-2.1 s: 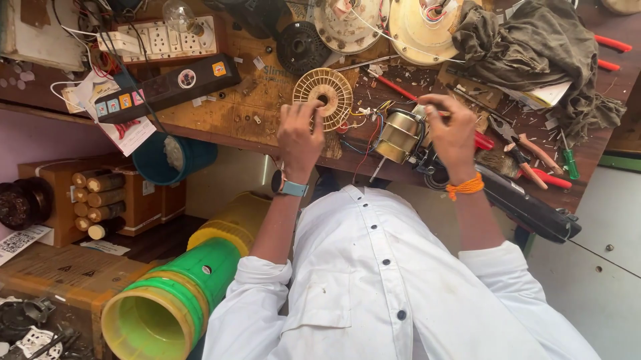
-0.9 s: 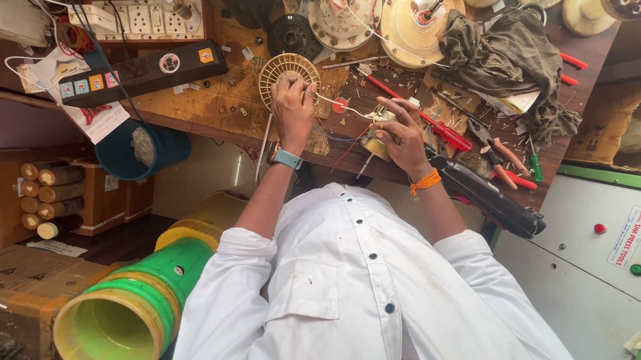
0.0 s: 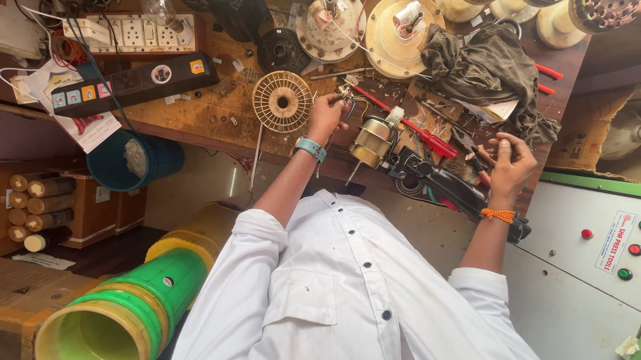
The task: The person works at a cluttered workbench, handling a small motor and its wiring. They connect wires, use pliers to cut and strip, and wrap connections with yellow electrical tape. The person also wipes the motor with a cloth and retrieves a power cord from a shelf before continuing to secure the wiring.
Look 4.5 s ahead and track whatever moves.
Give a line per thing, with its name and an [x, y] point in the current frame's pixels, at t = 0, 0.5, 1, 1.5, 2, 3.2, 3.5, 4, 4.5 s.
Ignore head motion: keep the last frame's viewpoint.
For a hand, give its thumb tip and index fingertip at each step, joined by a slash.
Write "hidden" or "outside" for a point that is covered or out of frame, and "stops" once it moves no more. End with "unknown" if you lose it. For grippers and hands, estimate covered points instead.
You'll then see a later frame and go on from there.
silver capacitor with red end and short white leads: [338, 100] [381, 100] [381, 95] [376, 91] [375, 90] [377, 82] [376, 85] [381, 100] [379, 102]
bunch of coloured motor wires: [348, 98] [396, 102] [375, 93] [366, 88] [363, 89] [371, 92] [380, 102] [390, 97] [396, 94]
left hand: [342, 101]/[342, 94] [381, 102]/[385, 89] [371, 116]/[367, 84] [368, 80]/[366, 76] [368, 78]/[369, 74] [371, 74]/[374, 69] [377, 82]/[378, 80] [382, 74]/[376, 43] [388, 88]/[393, 82]
right hand: [502, 139]/[496, 134] [399, 116]/[396, 109] [389, 114]/[389, 108] [405, 104]/[401, 108] [430, 99]/[421, 103] [384, 99]/[381, 92] [395, 113]/[393, 105] [397, 91]/[395, 78] [408, 88]/[405, 86]

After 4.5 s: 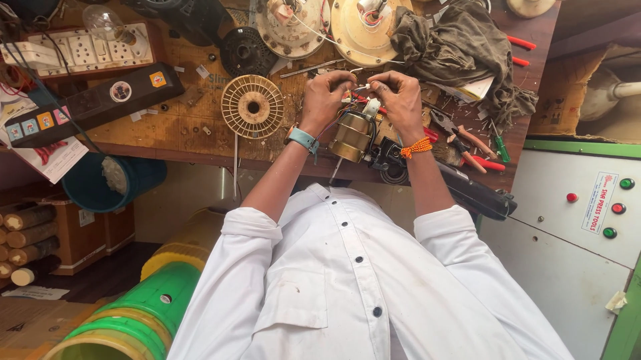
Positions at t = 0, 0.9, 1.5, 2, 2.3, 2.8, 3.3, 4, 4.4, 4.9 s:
silver capacitor with red end and short white leads: [346, 97] [326, 88] [333, 96] hidden hidden hidden hidden hidden hidden hidden
pliers with worn pinkish handles: [457, 136] [454, 133] [463, 137] [480, 126] [406, 134] [384, 138] [386, 146] [381, 148] [382, 149] [377, 147]
bunch of coloured motor wires: [361, 88] [331, 85] [342, 86] [349, 82] [363, 90] [358, 89] [361, 93] [352, 93] stops
left hand: [352, 82]/[356, 76] [318, 73]/[328, 70] [336, 74]/[341, 74] [348, 80]/[349, 73] [371, 99]/[368, 89] [370, 111]/[369, 106] [371, 119]/[373, 112] [370, 121]/[372, 114] [369, 121]/[371, 116] [364, 120]/[369, 113]
right hand: [372, 80]/[369, 79] [460, 136]/[467, 119] [470, 154]/[467, 143] [461, 143]/[458, 138] [397, 158]/[395, 146] [374, 165]/[379, 158] [373, 172]/[379, 171] [371, 174]/[376, 175] [370, 177]/[375, 175] [360, 171]/[361, 164]

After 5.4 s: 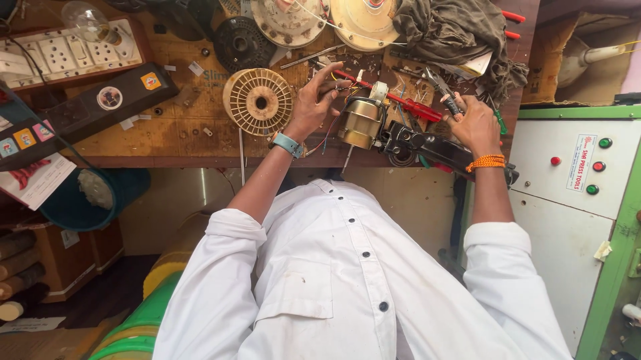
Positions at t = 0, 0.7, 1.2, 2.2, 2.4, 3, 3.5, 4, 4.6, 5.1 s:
silver capacitor with red end and short white leads: [329, 88] [329, 93] [311, 91] [267, 82] [260, 84] stops
cream plastic spool: [258, 101] [258, 101] [258, 101] [190, 116] stops
bunch of coloured motor wires: [344, 84] [353, 83] [334, 92] [359, 76] [359, 77] [355, 84] [357, 81] [352, 87] [354, 82] [358, 87]
left hand: [335, 91]/[340, 62] [324, 84]/[306, 52] [320, 87]/[301, 52] [276, 77]/[271, 63] [172, 136]/[162, 130] [328, 98]/[327, 91] [348, 77]/[339, 89] [333, 88]/[331, 94] [338, 99]/[323, 73] [286, 130]/[276, 103]
right hand: [444, 117]/[462, 98] [373, 90]/[370, 78] [327, 87]/[324, 77] [352, 88]/[352, 82] [354, 87]/[354, 82] [351, 92]/[351, 88] [347, 95]/[349, 89] [341, 101]/[346, 93] [348, 87]/[345, 83] [484, 64]/[477, 70]

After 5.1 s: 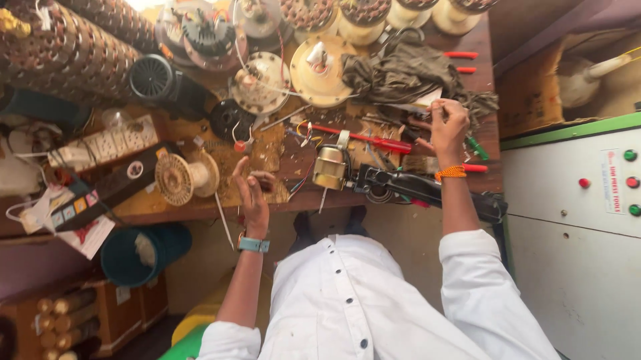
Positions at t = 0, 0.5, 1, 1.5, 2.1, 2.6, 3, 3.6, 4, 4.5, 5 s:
olive-grey cloth rag: [411, 76] [409, 54] [435, 94] [488, 46] [473, 133] [515, 316] outside outside hidden hidden hidden
left hand: [250, 177]/[247, 157] [217, 217]/[247, 202] [406, 125]/[392, 67] outside [471, 88]/[493, 101] [509, 345]/[538, 321] outside outside outside outside outside
right hand: [431, 98]/[430, 104] [452, 11]/[451, 3] [461, 70]/[459, 59] [568, 28]/[590, 28] [500, 218]/[496, 190] [536, 341]/[540, 329] outside outside outside outside outside

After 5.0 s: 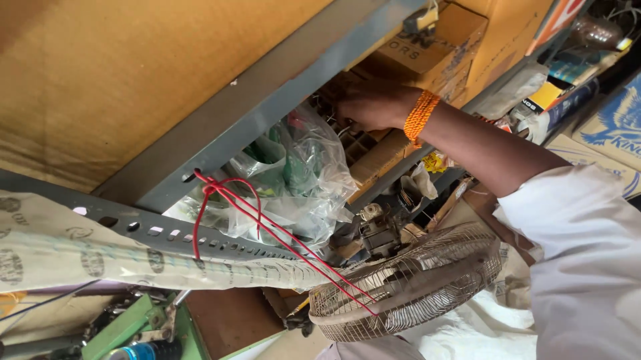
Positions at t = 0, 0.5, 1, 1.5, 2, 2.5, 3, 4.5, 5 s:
silver capacitor with red end and long white leads: hidden [363, 124] [450, 296] outside outside outside outside outside outside
left hand: [284, 333]/[277, 321] [291, 333]/[285, 323] [318, 353]/[319, 331] outside outside outside outside outside outside
right hand: [356, 122]/[355, 117] [375, 88]/[382, 82] [452, 248]/[454, 240] outside outside outside outside outside outside

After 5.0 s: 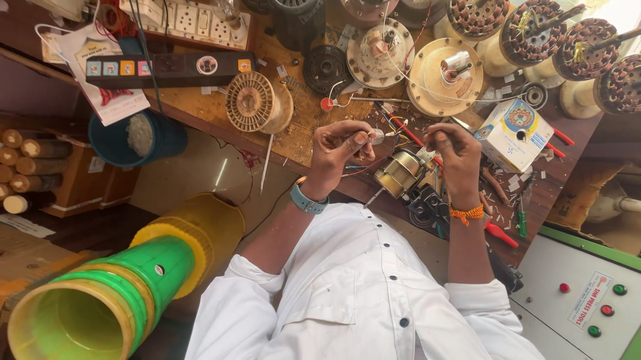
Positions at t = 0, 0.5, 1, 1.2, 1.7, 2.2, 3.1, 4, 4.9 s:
silver capacitor with red end and long white leads: [375, 137] [446, 289] [449, 314] [449, 330] [452, 355] [375, 202] [372, 123] [421, 125] [422, 132]
bunch of coloured motor wires: [397, 130] [397, 130] [397, 130] [397, 130] [397, 130] [397, 130] [397, 130] [441, 150] [439, 156]
left hand: [363, 135]/[371, 133] [387, 324]/[388, 322] [381, 335]/[394, 345] [373, 346]/[385, 355] outside [364, 240]/[372, 230] [385, 119]/[384, 120] [429, 146]/[433, 145] [426, 158]/[428, 153]
right hand: [437, 132]/[429, 130] [442, 152]/[436, 146] [466, 155]/[459, 150] [472, 157]/[467, 152] [481, 159]/[471, 157] [512, 154]/[493, 156] [433, 134]/[437, 135] [437, 154]/[441, 153] [432, 161]/[440, 156]

